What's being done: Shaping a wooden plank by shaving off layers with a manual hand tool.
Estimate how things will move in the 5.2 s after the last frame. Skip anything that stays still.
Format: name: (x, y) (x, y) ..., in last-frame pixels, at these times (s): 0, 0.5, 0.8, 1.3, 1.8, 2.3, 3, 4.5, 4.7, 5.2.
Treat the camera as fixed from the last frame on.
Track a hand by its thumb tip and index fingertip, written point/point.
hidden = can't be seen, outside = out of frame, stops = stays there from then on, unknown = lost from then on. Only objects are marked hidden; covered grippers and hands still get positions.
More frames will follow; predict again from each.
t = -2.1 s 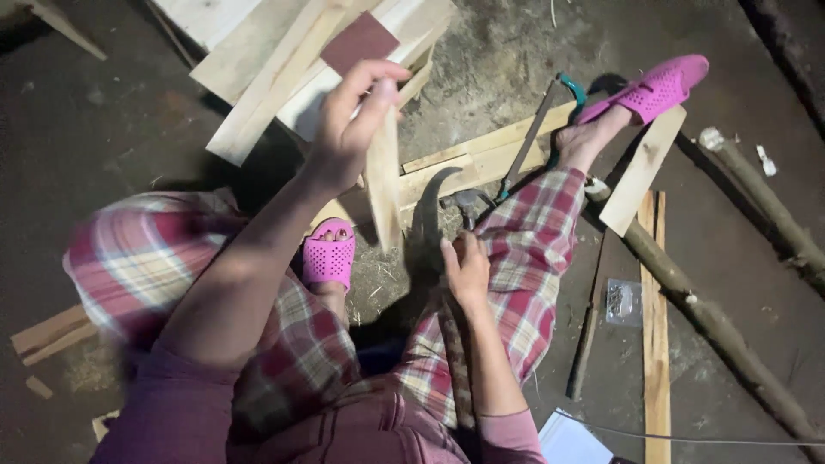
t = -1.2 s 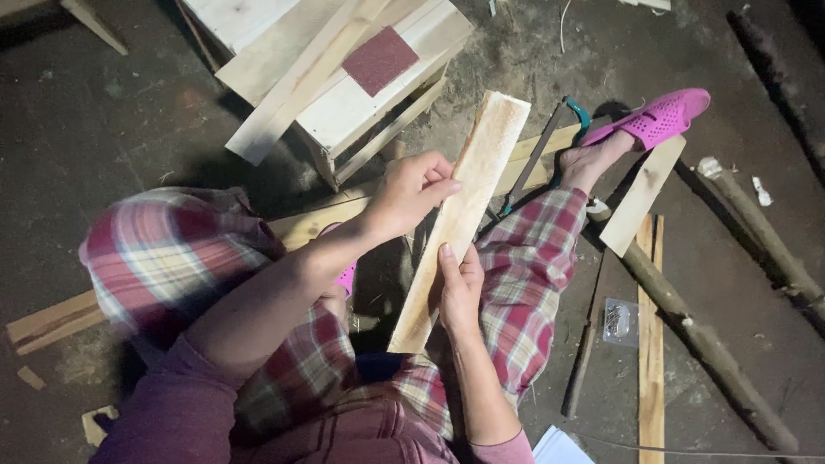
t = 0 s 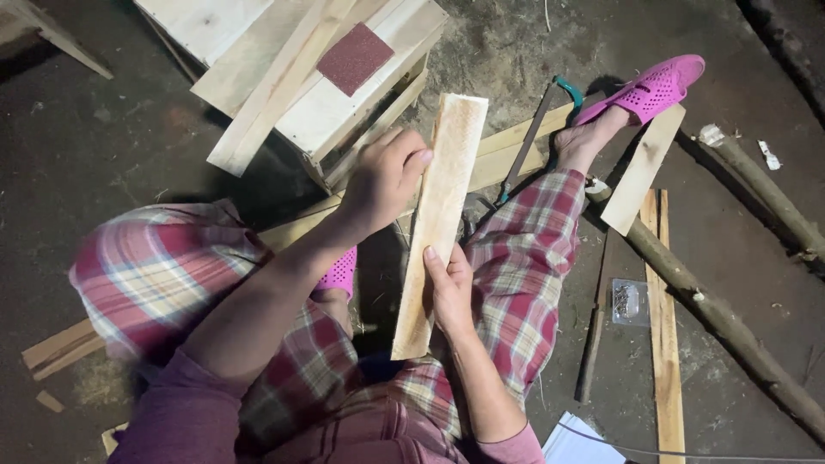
short pale wooden plank: (440, 224) (453, 223) (454, 222) (457, 224) (458, 236) (453, 232) (456, 230) (461, 241) (452, 245) (427, 236)
left hand: (433, 152)/(423, 159) (425, 163)/(411, 154) (453, 222)/(432, 217) (446, 203)/(427, 214) (427, 176)/(418, 176) (446, 197)/(440, 201) (447, 207)/(438, 210) (452, 238)/(450, 242) (447, 211)/(443, 214) (431, 136)/(424, 144)
right hand: (432, 246)/(430, 247) (444, 242)/(440, 241) (447, 242)/(443, 242) (448, 241)/(444, 240) (455, 244)/(445, 237) (448, 245)/(440, 243) (451, 244)/(444, 241) (463, 244)/(450, 237) (455, 251)/(442, 243) (425, 255)/(417, 256)

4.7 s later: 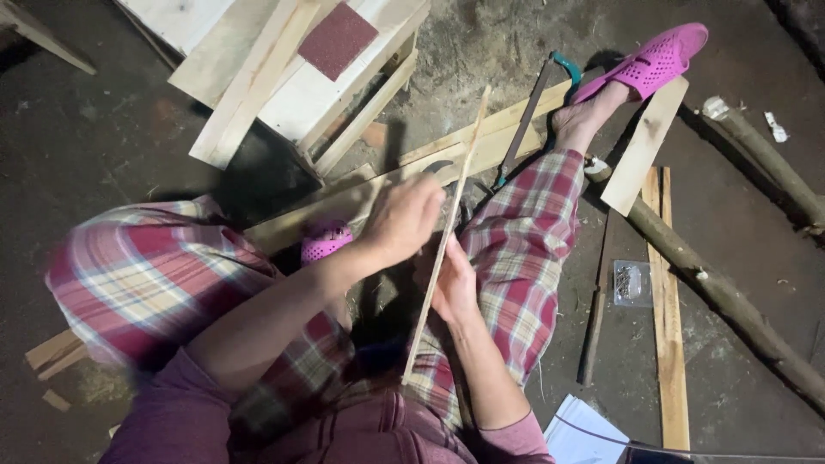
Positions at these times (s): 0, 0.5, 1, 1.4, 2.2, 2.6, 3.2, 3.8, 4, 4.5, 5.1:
short pale wooden plank: (447, 233) (420, 226) (415, 221) (417, 225) (374, 205) (331, 159) (327, 184) (311, 185) (324, 183) (374, 178) (375, 179)
curved billhook knife with wooden handle: (431, 262) (431, 262) (431, 262) (431, 262) (431, 262) (431, 274) (433, 268) (414, 273) (416, 276) (423, 271) (440, 267)
left hand: (440, 198)/(436, 202) (418, 121)/(411, 130) (404, 105)/(392, 121) (356, 80)/(358, 105) (363, 114)/(369, 117) (286, 101)/(322, 138) (245, 113)/(292, 126) (253, 131)/(265, 126) (273, 124)/(295, 119) (330, 116)/(344, 117) (338, 119)/(349, 124)
right hand: (451, 240)/(438, 232) (419, 245)/(412, 246) (412, 248)/(411, 249) (413, 256)/(409, 246) (382, 259)/(387, 263) (413, 262)/(426, 246) (421, 256)/(420, 262) (400, 271)/(404, 263) (408, 275)/(415, 260) (412, 283)/(415, 274) (433, 266)/(440, 246)

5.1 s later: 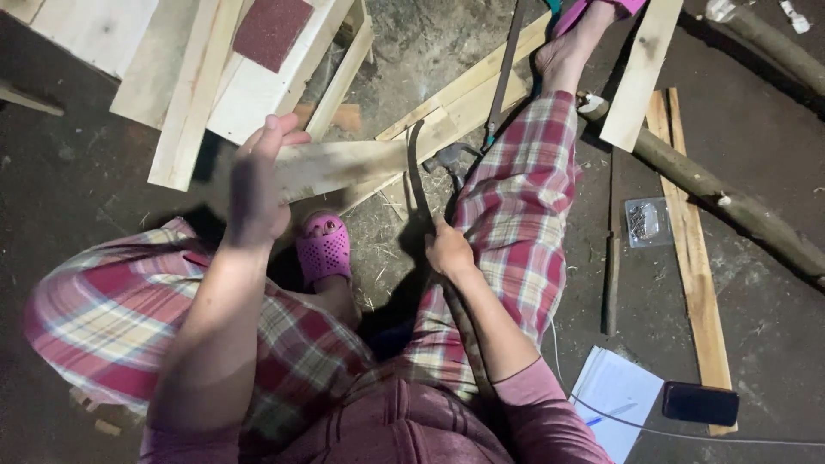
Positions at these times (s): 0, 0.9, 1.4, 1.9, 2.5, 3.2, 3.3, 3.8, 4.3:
short pale wooden plank: (329, 168) (322, 181) (321, 168) (328, 172) (340, 177) (326, 180) (327, 179) (341, 184) (420, 140)
curved billhook knife with wooden handle: (434, 241) (433, 245) (414, 228) (412, 247) (431, 237) (427, 235) (427, 234) (409, 249) (409, 249)
left hand: (267, 112)/(289, 113) (283, 147)/(300, 149) (273, 129)/(293, 127) (290, 143)/(306, 138) (313, 154)/(323, 147) (311, 154)/(321, 152) (312, 155)/(320, 151) (349, 166)/(350, 159) (328, 162)/(333, 148)
right hand: (430, 239)/(435, 217) (426, 235)/(434, 219) (408, 235)/(408, 215) (403, 251)/(403, 230) (425, 229)/(426, 217) (417, 232)/(424, 217) (418, 231)/(426, 217) (372, 213)/(389, 181) (401, 185)/(398, 187)

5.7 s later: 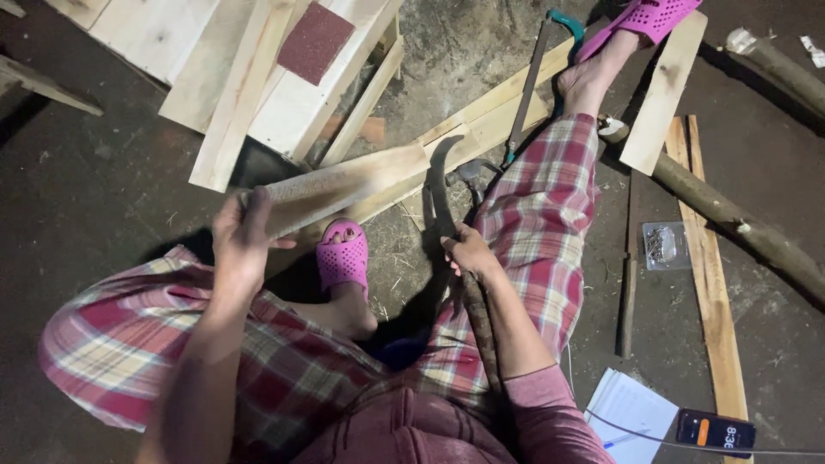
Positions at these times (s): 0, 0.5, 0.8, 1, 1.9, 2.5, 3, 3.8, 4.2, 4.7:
short pale wooden plank: (333, 188) (337, 194) (337, 195) (342, 195) (344, 195) (344, 197) (343, 196) (345, 202) (341, 191) (349, 188)
curved billhook knife with wooden handle: (455, 249) (454, 249) (419, 254) (377, 252) (442, 238) (444, 243) (445, 258) (447, 255) (411, 273) (448, 240)
left hand: (259, 188)/(269, 203) (264, 188)/(272, 214) (264, 184)/(277, 203) (266, 178)/(290, 196) (269, 178)/(291, 174) (263, 184)/(288, 178) (250, 173)/(290, 173) (294, 185)/(310, 174) (274, 172)/(290, 172) (272, 172)/(295, 164)
right hand: (442, 241)/(444, 234) (441, 241)/(441, 233) (405, 257)/(410, 249) (391, 275)/(391, 261) (434, 241)/(437, 231) (441, 244)/(442, 233) (430, 262)/(435, 242) (441, 250)/(441, 234) (417, 291)/(412, 261) (443, 241)/(443, 225)

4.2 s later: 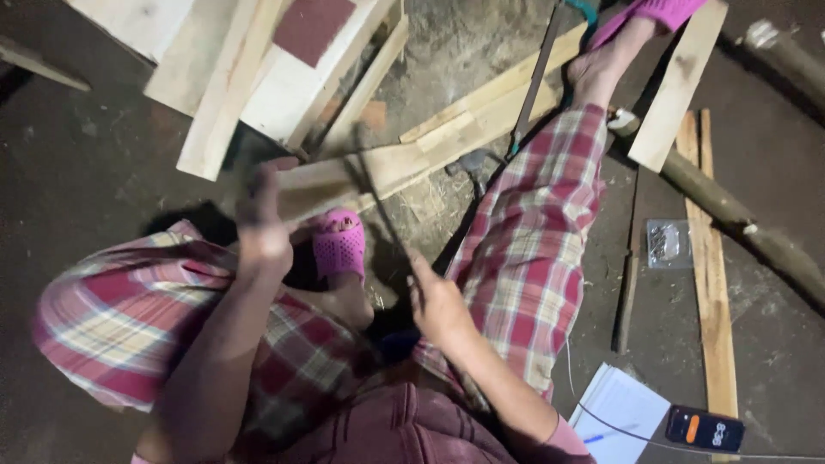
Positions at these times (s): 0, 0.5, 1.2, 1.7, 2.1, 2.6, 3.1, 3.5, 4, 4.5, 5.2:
short pale wooden plank: (342, 179) (350, 176) (359, 178) (347, 149) (345, 163) (349, 167) (344, 166) (348, 176) (349, 173) (333, 182) (333, 183)
curved billhook knife with wooden handle: (412, 266) (446, 230) (458, 241) (443, 244) (442, 250) (445, 254) (449, 253) (446, 254) (438, 266) (444, 258) (386, 277)
left hand: (272, 158)/(288, 158) (270, 158)/(294, 151) (365, 173)/(323, 155) (307, 146)/(302, 139) (299, 160)/(294, 159) (304, 166)/(301, 159) (295, 163)/(290, 154) (263, 161)/(284, 166) (239, 147)/(272, 163) (262, 163)/(270, 152) (252, 155)/(266, 162)
right hand: (417, 283)/(412, 252) (443, 231)/(443, 215) (449, 235)/(450, 219) (441, 251)/(438, 225) (432, 255)/(433, 236) (442, 256)/(443, 234) (441, 250)/(441, 233) (438, 250)/(440, 237) (437, 275)/(434, 241) (438, 258)/(439, 243) (392, 297)/(379, 257)

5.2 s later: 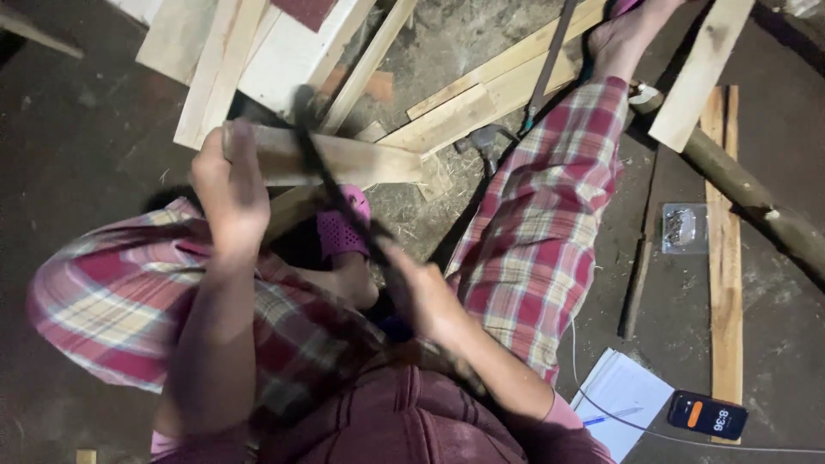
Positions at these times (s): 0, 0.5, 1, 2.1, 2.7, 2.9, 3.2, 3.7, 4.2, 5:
short pale wooden plank: (329, 159) (326, 158) (326, 155) (312, 162) (304, 159) (307, 163) (306, 155) (319, 146) (337, 141) (319, 137)
curved billhook knife with wooden handle: (384, 258) (443, 245) (443, 243) (428, 259) (427, 249) (427, 248) (431, 243) (431, 226) (436, 228) (435, 248)
left hand: (243, 128)/(259, 135) (282, 122)/(291, 131) (294, 138)/(303, 143) (261, 127)/(252, 106) (216, 122)/(245, 111) (241, 130)/(243, 107) (242, 123)/(243, 105) (247, 108)/(250, 94) (287, 112)/(283, 90) (273, 98)/(274, 86)
right hand: (389, 278)/(377, 237) (436, 241)/(433, 228) (436, 241)/(433, 230) (423, 252)/(420, 244) (418, 244)/(416, 235) (420, 242)/(419, 232) (422, 240)/(424, 226) (428, 230)/(430, 209) (427, 227)/(428, 218) (423, 240)/(422, 229)

